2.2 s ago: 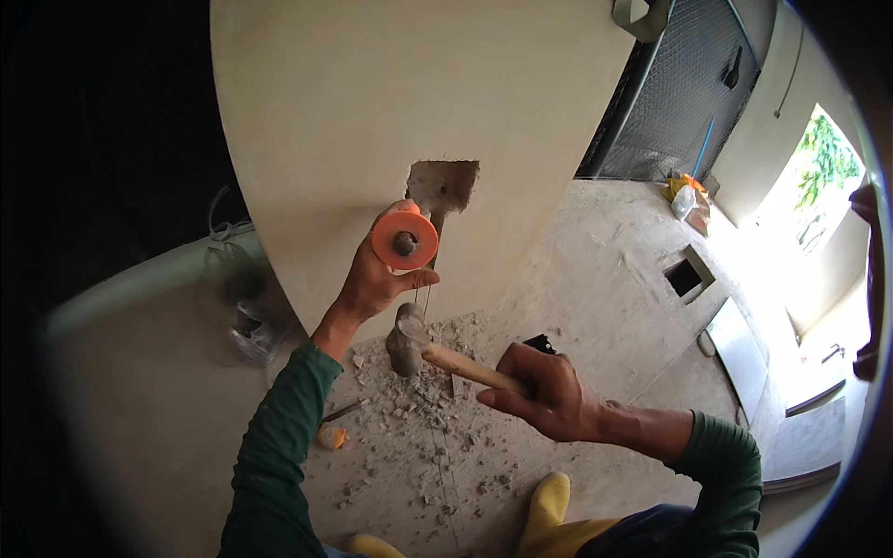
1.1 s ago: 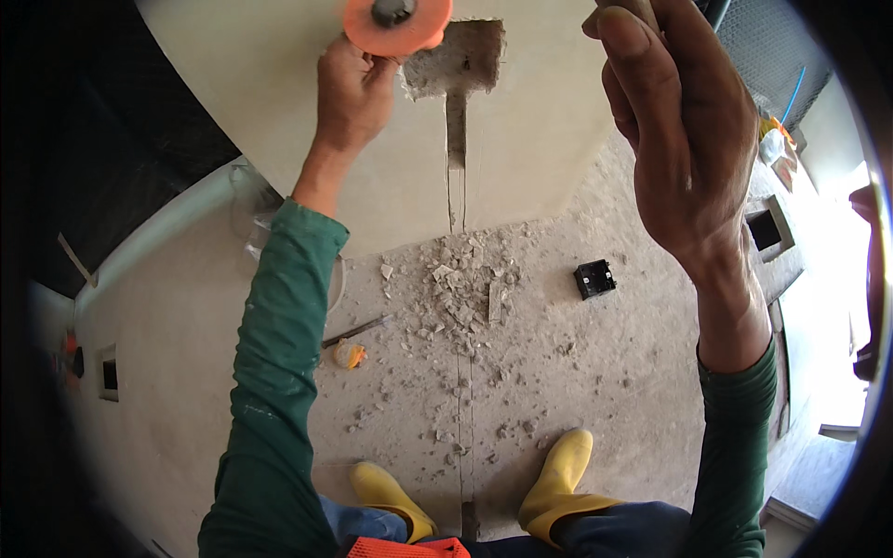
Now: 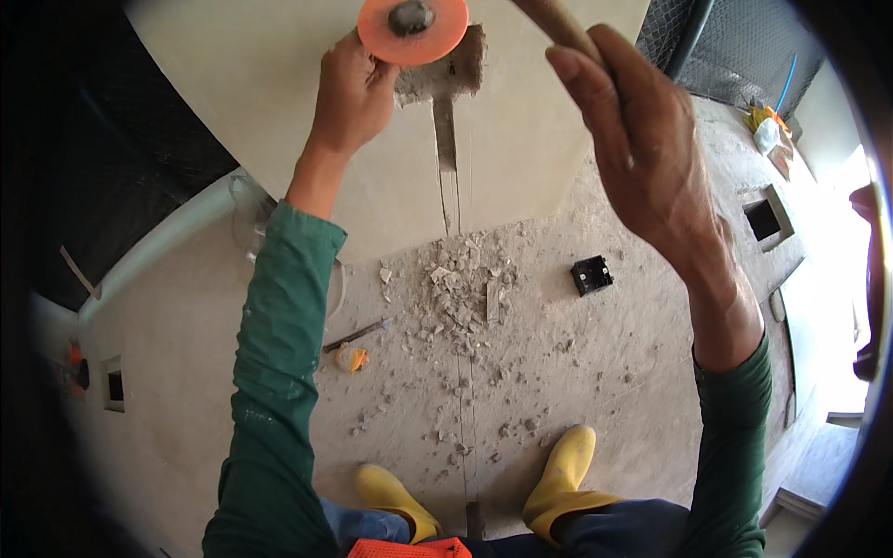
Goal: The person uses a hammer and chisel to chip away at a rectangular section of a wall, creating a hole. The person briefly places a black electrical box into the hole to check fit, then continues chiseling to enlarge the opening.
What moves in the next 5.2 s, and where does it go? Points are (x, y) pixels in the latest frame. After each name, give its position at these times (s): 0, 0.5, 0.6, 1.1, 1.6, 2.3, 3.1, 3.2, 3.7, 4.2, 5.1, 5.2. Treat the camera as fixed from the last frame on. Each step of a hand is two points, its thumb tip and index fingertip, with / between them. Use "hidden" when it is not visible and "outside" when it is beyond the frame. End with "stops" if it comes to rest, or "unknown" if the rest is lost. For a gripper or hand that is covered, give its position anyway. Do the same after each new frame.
chisel with orange hand guard: (412, 31) (427, 21) (424, 21) (426, 25) (446, 23) (440, 21) (460, 22) (456, 29) (445, 18) (448, 21) (454, 27) (440, 20)
ball-peen hammer with wooden handle: (561, 25) (628, 33) (580, 41) (606, 41) (598, 50) (602, 43) (625, 55) (575, 53) (673, 36) (637, 43) (560, 50) (591, 48)
left hand: (400, 51)/(404, 42) (416, 33)/(419, 25) (414, 35)/(416, 26) (421, 36)/(423, 24) (434, 32)/(437, 19) (434, 37)/(439, 25) (445, 30)/(460, 10) (442, 35)/(449, 20) (438, 26)/(449, 5) (443, 31)/(454, 10) (446, 38)/(452, 23) (439, 42)/(443, 29)
right hand: (562, 55)/(580, 73) (583, 40)/(581, 31) (570, 64)/(569, 54) (595, 48)/(599, 64) (583, 71)/(593, 78) (599, 75)/(602, 82) (605, 84)/(603, 81) (588, 100)/(597, 108) (651, 87)/(630, 45) (627, 82)/(613, 86) (580, 103)/(600, 120) (601, 105)/(615, 124)

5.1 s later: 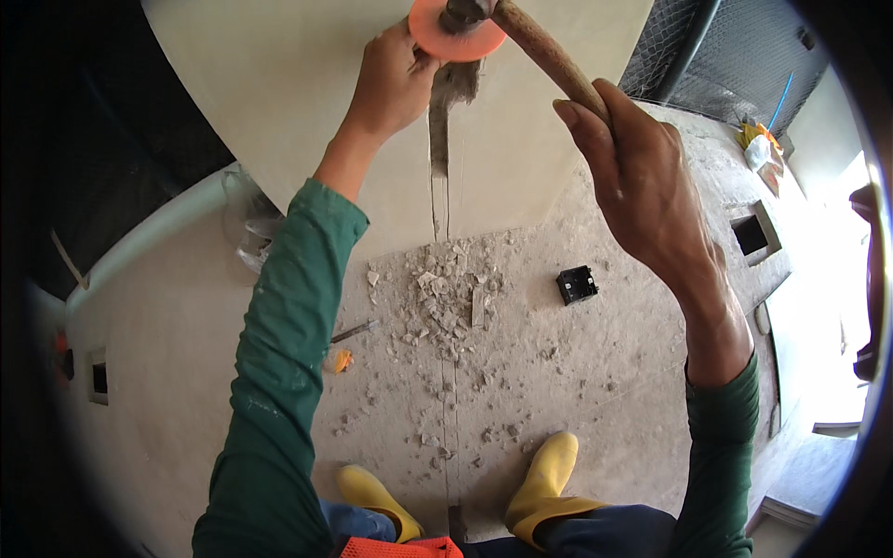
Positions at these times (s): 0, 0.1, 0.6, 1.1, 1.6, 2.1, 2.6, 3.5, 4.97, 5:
chisel with orange hand guard: (455, 36) (442, 29) (437, 27) (447, 39) (431, 26) (436, 44) (383, 46) (370, 46) (388, 65) (391, 73)
ball-peen hammer with wooden handle: (555, 64) (586, 63) (652, 46) (552, 63) (634, 58) (551, 79) (583, 72) (397, 94) (411, 130) (401, 136)
left hand: (447, 47)/(453, 32) (439, 50)/(444, 37) (431, 48)/(438, 40) (432, 53)/(440, 44) (428, 44)/(432, 36) (429, 57)/(433, 49) (378, 68)/(384, 57) (382, 63)/(384, 45) (396, 86)/(406, 63) (400, 92)/(413, 64)
right hand: (571, 115)/(590, 132) (591, 118)/(604, 137) (633, 91)/(612, 94) (560, 111)/(588, 133) (607, 92)/(606, 109) (560, 130)/(585, 147) (563, 148)/(589, 152) (449, 148)/(499, 146) (452, 172)/(497, 174) (446, 181)/(495, 182)

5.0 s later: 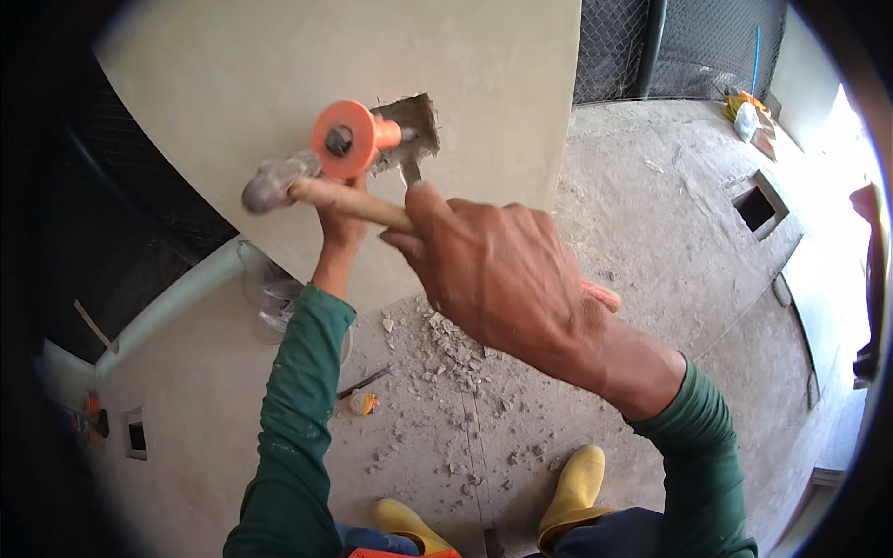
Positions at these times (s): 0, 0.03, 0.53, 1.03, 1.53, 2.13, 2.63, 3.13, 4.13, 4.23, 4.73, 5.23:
chisel with orange hand guard: (354, 137) (358, 144) (351, 122) (334, 130) (341, 125) (334, 127) (319, 137) (320, 141) (340, 128) (341, 128) (352, 140) (353, 119)
ball-peen hammer with wooden handle: (366, 208) (357, 215) (390, 185) (342, 252) (364, 198) (364, 191) (366, 222) (336, 216) (448, 108) (462, 88) (436, 150) (422, 115)
left hand: (365, 155)/(370, 132) (370, 159)/(375, 132) (365, 138)/(359, 120) (352, 143)/(353, 129) (354, 144)/(353, 151) (345, 141)/(345, 143) (307, 152)/(313, 150) (336, 147)/(332, 127) (349, 142)/(352, 135) (352, 140)/(356, 135) (358, 143)/(360, 134) (354, 132)/(357, 125)
right hand: (405, 236)/(445, 228) (400, 245)/(443, 236) (429, 224)/(470, 223) (398, 280)/(440, 262) (408, 219)/(450, 214) (403, 232)/(440, 215) (407, 254)/(443, 242) (388, 245)/(417, 231) (466, 166)/(508, 183) (468, 159)/(505, 173) (425, 178)/(457, 176) (452, 156)/(498, 167)

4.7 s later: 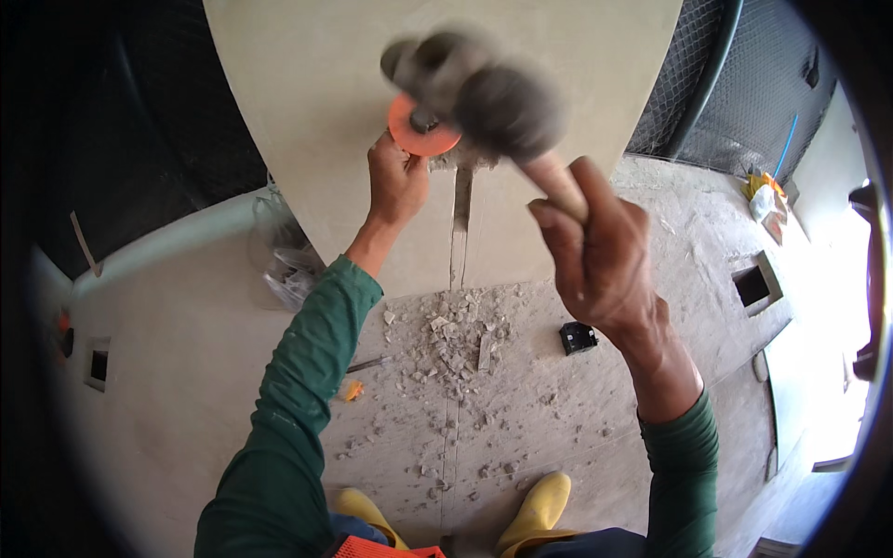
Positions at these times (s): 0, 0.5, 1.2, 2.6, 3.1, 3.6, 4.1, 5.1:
chisel with orange hand guard: (423, 131) (432, 112) (452, 109) (433, 117) (454, 146) (429, 117) (429, 111) (438, 123)
ball-peen hammer with wooden handle: (547, 173) (520, 133) (536, 146) (486, 257) (507, 258) (460, 257) (464, 214) (482, 226)
left hand: (427, 136)/(431, 128) (429, 124)/(433, 118) (443, 126)/(446, 119) (426, 137)/(433, 119) (446, 160)/(447, 143) (427, 135)/(428, 122) (434, 125)/(437, 111) (434, 143)/(435, 132)
right hand: (535, 194)/(555, 200) (539, 179)/(570, 200) (540, 195)/(565, 201) (506, 298)/(540, 293) (526, 295)/(549, 284) (517, 254)/(536, 242) (512, 230)/(544, 235) (513, 245)/(546, 244)

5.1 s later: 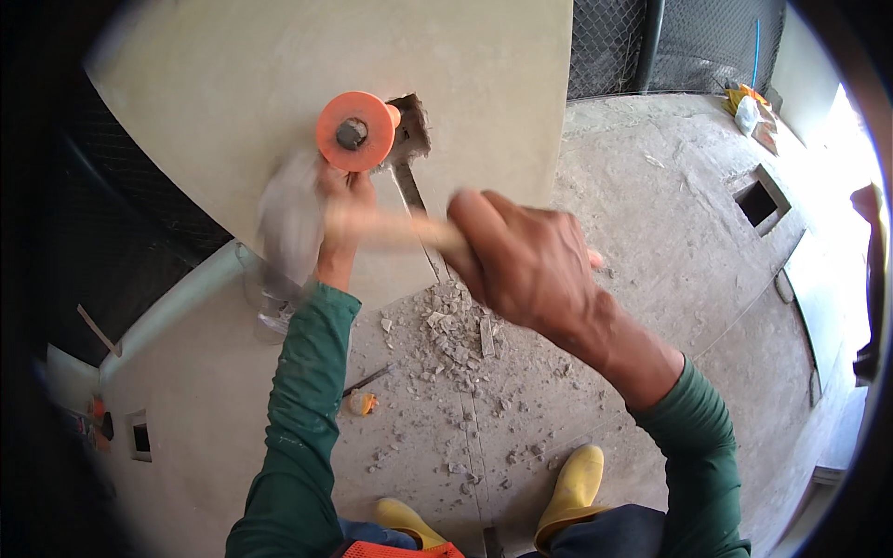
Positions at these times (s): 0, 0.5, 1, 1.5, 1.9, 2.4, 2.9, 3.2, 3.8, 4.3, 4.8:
chisel with orange hand guard: (359, 128) (354, 139) (348, 125) (364, 102) (386, 99) (401, 194) (470, 239) (436, 237) (418, 214) (430, 212) (432, 185)
ball-peen hammer with wooden handle: (393, 229) (399, 217) (380, 198) (425, 188) (444, 94) (567, 158) (576, 191) (601, 268) (574, 297) (595, 312) (551, 298)
left hand: (360, 149)/(360, 138) (354, 161)/(352, 160) (354, 146)/(352, 153) (370, 140)/(368, 120) (374, 125)/(379, 118) (395, 200)/(387, 175) (461, 261)/(456, 228) (458, 264)/(466, 261) (405, 208)/(394, 183) (408, 208)/(433, 194) (398, 171)/(429, 155)
right hand: (432, 238)/(472, 226) (431, 253)/(472, 250) (422, 229)/(463, 224) (452, 244)/(489, 232) (467, 148)/(502, 164) (562, 196)/(580, 231) (569, 232)/(582, 254) (587, 295)/(579, 287) (561, 320)/(557, 335) (580, 336)/(582, 338) (537, 321)/(564, 301)

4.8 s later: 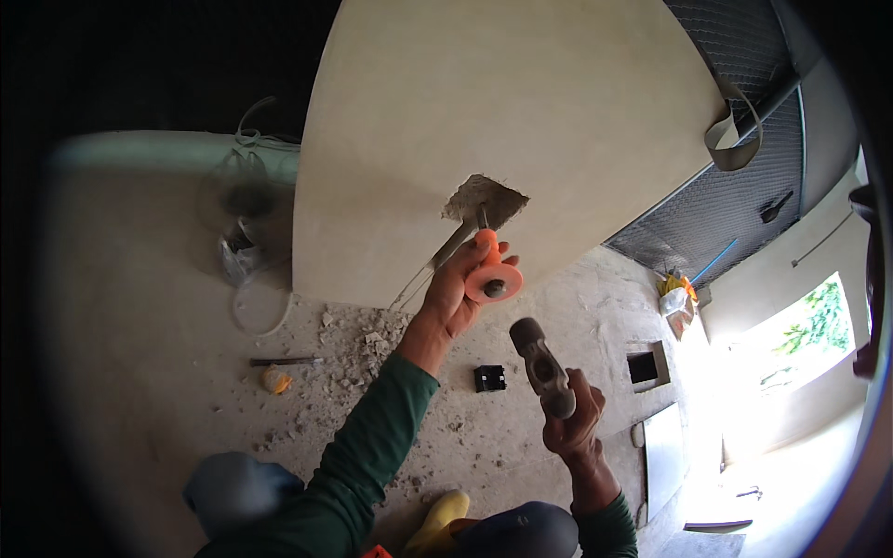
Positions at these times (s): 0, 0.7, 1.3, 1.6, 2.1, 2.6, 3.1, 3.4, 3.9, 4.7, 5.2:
chisel with orange hand guard: (490, 261) (432, 228) (432, 219) (438, 219) (533, 233) (544, 214) (543, 215) (543, 223) (544, 218) (538, 211) (533, 210)
ball-peen hammer with wooden handle: (553, 382) (442, 379) (458, 282) (466, 289) (617, 301) (598, 274) (588, 280) (612, 294) (584, 293) (585, 276) (616, 276)
left hand: (482, 238)/(494, 235) (418, 203)/(452, 208) (419, 195)/(445, 201) (426, 202)/(444, 204) (513, 214)/(521, 210) (525, 206)/(527, 199) (522, 210)/(520, 203) (519, 215)/(517, 203) (524, 211)/(524, 198) (516, 207)/(515, 196) (512, 208)/(511, 197)
right hand: (542, 392)/(556, 387) (460, 389)/(484, 371) (463, 312)/(482, 300) (476, 307)/(497, 302) (608, 314)/(584, 331) (595, 286)/(576, 309) (580, 287)/(565, 313) (604, 304)/(580, 323) (574, 301)/(560, 322) (583, 288)/(564, 313) (589, 275)/(570, 303)

